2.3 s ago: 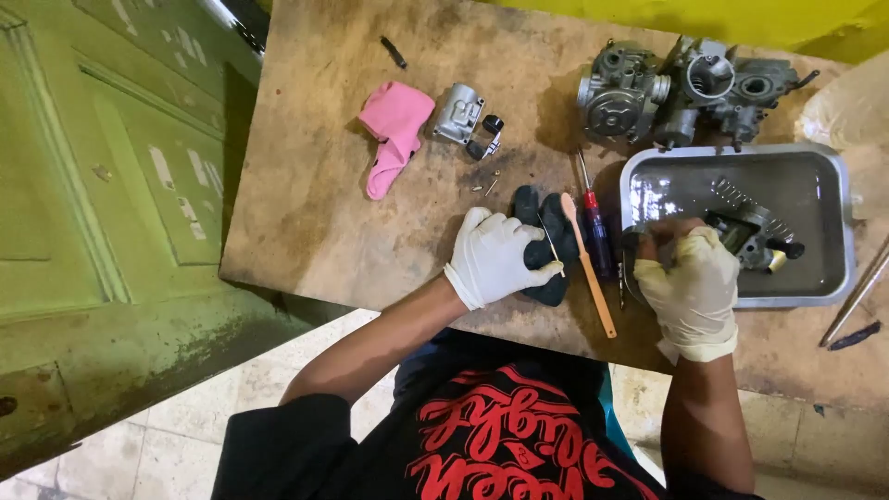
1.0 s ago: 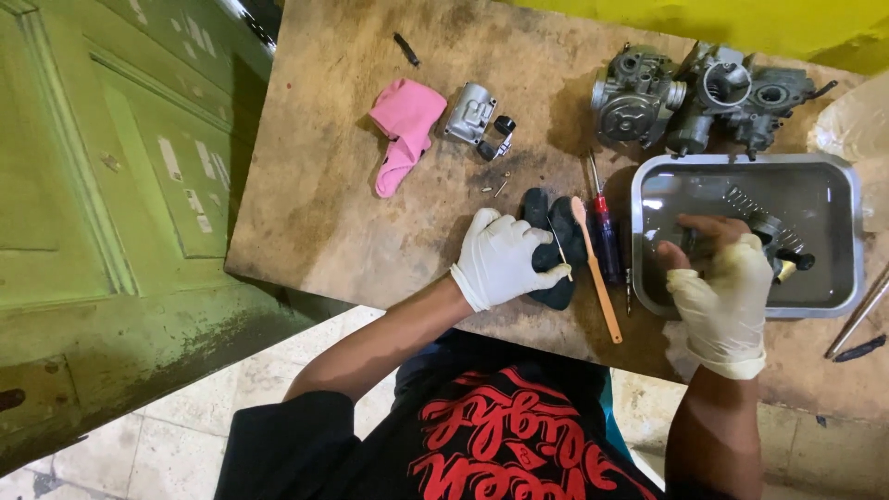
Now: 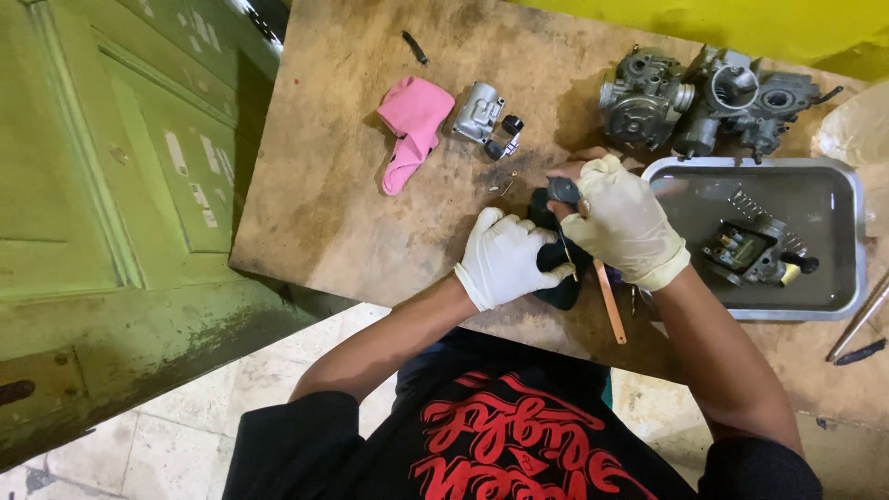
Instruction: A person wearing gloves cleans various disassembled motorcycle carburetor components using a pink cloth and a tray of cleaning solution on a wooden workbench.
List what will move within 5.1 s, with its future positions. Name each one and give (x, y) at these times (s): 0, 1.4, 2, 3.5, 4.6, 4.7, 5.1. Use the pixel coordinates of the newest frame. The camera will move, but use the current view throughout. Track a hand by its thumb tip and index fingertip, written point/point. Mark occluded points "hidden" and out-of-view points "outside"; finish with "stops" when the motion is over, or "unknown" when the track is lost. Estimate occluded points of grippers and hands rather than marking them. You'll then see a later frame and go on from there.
pink cloth: (413, 124) (414, 106) (418, 121) (530, 260) (579, 241) (588, 237) (600, 240)
round grey metal cap: (563, 190) (563, 217) (573, 219) (526, 230) hidden hidden (555, 240)
left hand: (566, 270)/(549, 241) (427, 131)/(394, 103) (402, 115)/(402, 104) (526, 219)/(536, 168) (561, 265)/(555, 200) (571, 279)/(563, 210) (583, 277)/(552, 193)
right hand: (553, 207)/(586, 215) (555, 230)/(548, 204) (563, 229)/(557, 207) (574, 211)/(571, 190) (525, 261)/(542, 231) (524, 264)/(540, 235) (558, 261)/(571, 236)

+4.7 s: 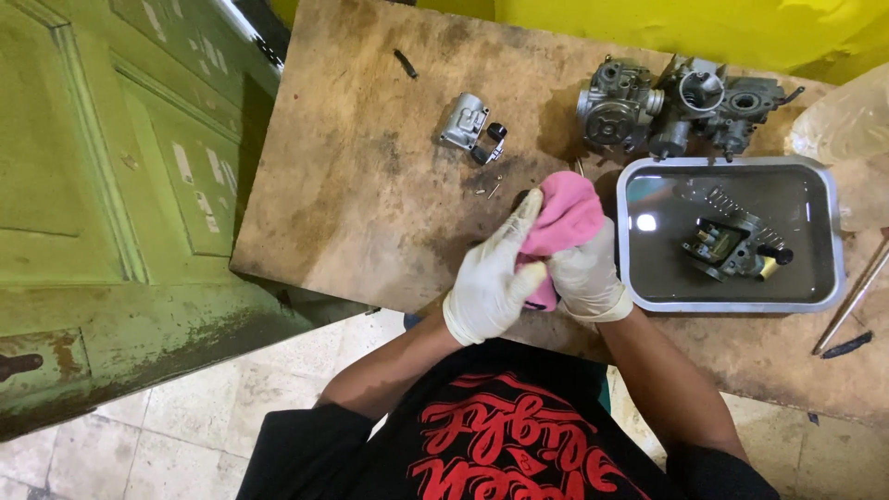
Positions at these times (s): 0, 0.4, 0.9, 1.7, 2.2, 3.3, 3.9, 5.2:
pink cloth: (561, 225) (574, 229) (581, 229) (568, 227) (574, 223) (568, 223) (566, 231) (576, 226)
round grey metal cap: hidden (533, 231) (539, 246) (534, 237) (546, 237) (540, 235) (541, 242) (555, 225)
left hand: (545, 263)/(536, 200) (560, 265)/(527, 186) (567, 266)/(560, 206) (552, 263)/(543, 206) (571, 256)/(543, 207) (555, 246)/(544, 204) (552, 250)/(546, 216) (551, 260)/(522, 209)
right hand: (504, 255)/(519, 227) (537, 252)/(549, 228) (536, 257)/(546, 239) (550, 250)/(554, 239) (564, 239)/(563, 245) (543, 231)/(553, 234) (561, 229)/(567, 254) (563, 219)/(566, 213)

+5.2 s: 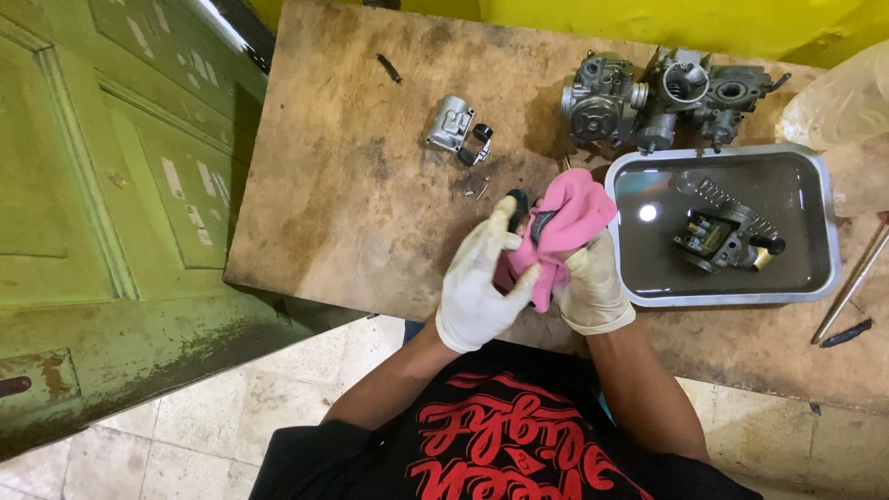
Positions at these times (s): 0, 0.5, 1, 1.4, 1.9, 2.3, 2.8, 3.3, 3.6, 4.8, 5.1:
pink cloth: (563, 226) (557, 232) (582, 229) (563, 232) (528, 240) (529, 232) (536, 237) (549, 238) (533, 243) (533, 264) (533, 264)
round grey metal cap: (542, 226) (546, 235) (550, 244) (553, 250) (499, 244) (499, 243) (496, 253) (456, 215) (435, 204) (412, 172) (420, 176)
brass cylindrical throttle slide: (761, 258) (761, 258) (761, 258) (761, 258) (761, 258) (761, 258) (761, 258) (761, 258) (761, 258) (761, 258) (784, 250)
left hand: (535, 262)/(501, 214) (513, 254)/(473, 206) (459, 243)/(426, 195) (475, 252)/(446, 204) (524, 265)/(491, 217) (522, 267)/(497, 225) (516, 273)/(501, 236) (464, 222)/(459, 194) (444, 204)/(436, 178) (413, 177)/(408, 142) (421, 183)/(409, 145)
right hand: (548, 220)/(552, 213) (551, 232)/(546, 215) (565, 227)/(570, 206) (577, 213)/(552, 230) (508, 255)/(514, 260) (516, 257)/(546, 256) (506, 250)/(522, 260) (538, 257)/(550, 250) (544, 237)/(545, 231) (747, 286)/(782, 283) (770, 281)/(792, 267)

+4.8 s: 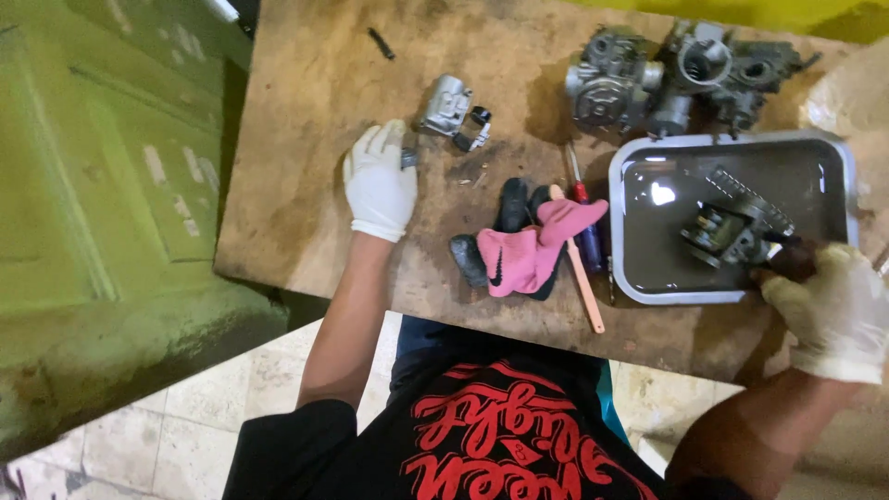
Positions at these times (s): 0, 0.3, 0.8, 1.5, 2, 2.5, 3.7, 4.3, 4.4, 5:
brass cylindrical throttle slide: (771, 253) (804, 250) (852, 227) (633, 222) (559, 223) (561, 222) (565, 224) (564, 216) stops
left hand: (408, 162)/(402, 124) (416, 168)/(403, 127) (431, 167)/(391, 125) (477, 185)/(474, 151) (565, 247)/(580, 183) (563, 250)/(569, 192) (570, 248)/(571, 191) (564, 241)/(562, 187) (558, 235)/(561, 180) (564, 236)/(562, 179)
right hand: (760, 278)/(797, 275) (784, 274)/(810, 259) (805, 247)/(859, 232) (641, 239)/(660, 210) (568, 232)/(586, 203) (598, 244)/(590, 195) (569, 253)/(570, 198) (581, 249)/(594, 181) (658, 234)/(632, 189) (634, 241)/(595, 216)

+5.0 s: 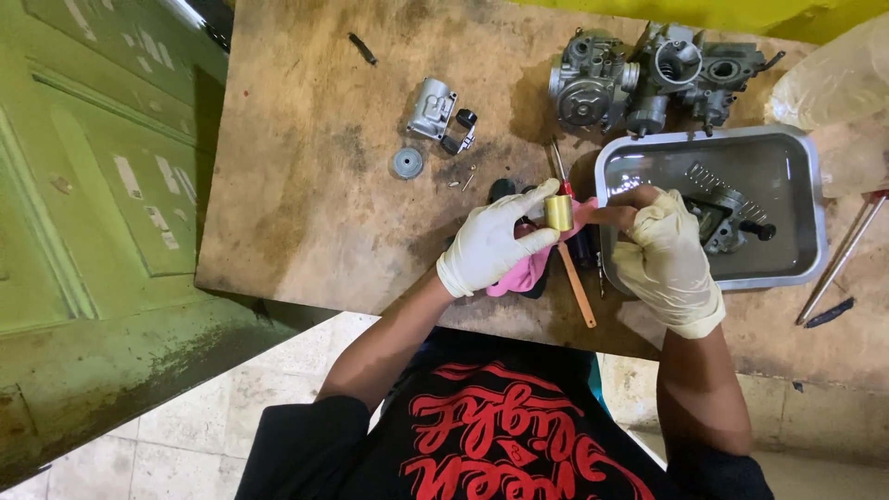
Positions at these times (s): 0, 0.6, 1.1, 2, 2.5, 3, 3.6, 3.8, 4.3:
pink cloth: (524, 268) (524, 268) (524, 268) (508, 251) (536, 224) (535, 258) (558, 279) (561, 286) (573, 280)
brass cylindrical throttle slide: (558, 212) (548, 197) (490, 157) (478, 165) (513, 189) (516, 206) (521, 229) (543, 230) (546, 218)
left hand: (555, 234)/(551, 179) (553, 222)/(541, 172) (503, 181)/(477, 138) (490, 184)/(462, 146) (523, 213)/(500, 165) (546, 220)/(515, 171) (539, 231)/(524, 184) (563, 245)/(534, 186) (565, 242)/(545, 186)
right hand: (622, 237)/(585, 214) (546, 242)/(555, 228) (551, 229)/(560, 229) (569, 221)/(579, 209) (555, 206)/(550, 186) (516, 238)/(514, 199) (539, 218)/(521, 201) (564, 222)/(541, 206) (558, 199)/(539, 193)

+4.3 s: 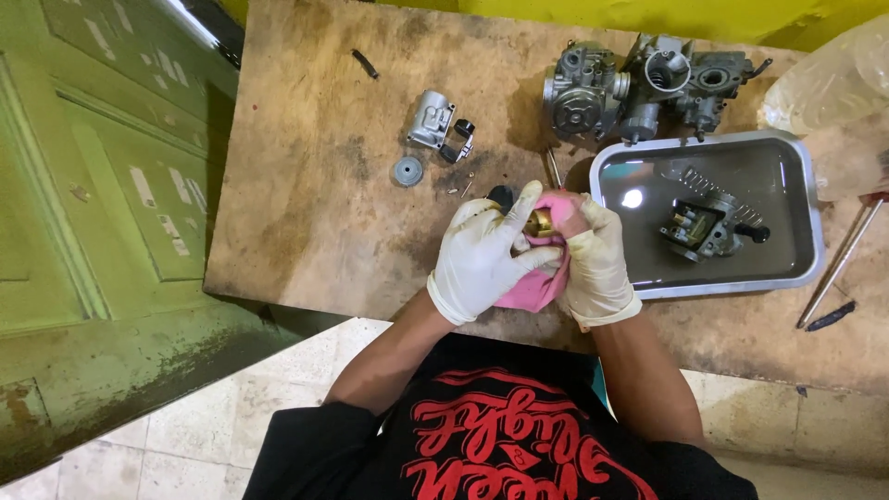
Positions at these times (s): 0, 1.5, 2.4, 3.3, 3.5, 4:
pink cloth: (542, 268) (536, 271) (543, 271) (523, 273) (524, 276) (531, 260)
brass cylindrical throttle slide: (539, 222) hidden (543, 236) (523, 226) (528, 223) (514, 213)
left hand: (559, 246)/(537, 192) (543, 240)/(535, 214) (555, 252)/(540, 206) (501, 212)/(513, 219) (530, 220)/(530, 214) (500, 199)/(514, 199)
right hand: (549, 204)/(532, 199) (521, 237)/(519, 217) (550, 204)/(537, 213) (513, 245)/(522, 203) (521, 243)/(526, 202) (553, 223)/(555, 186)

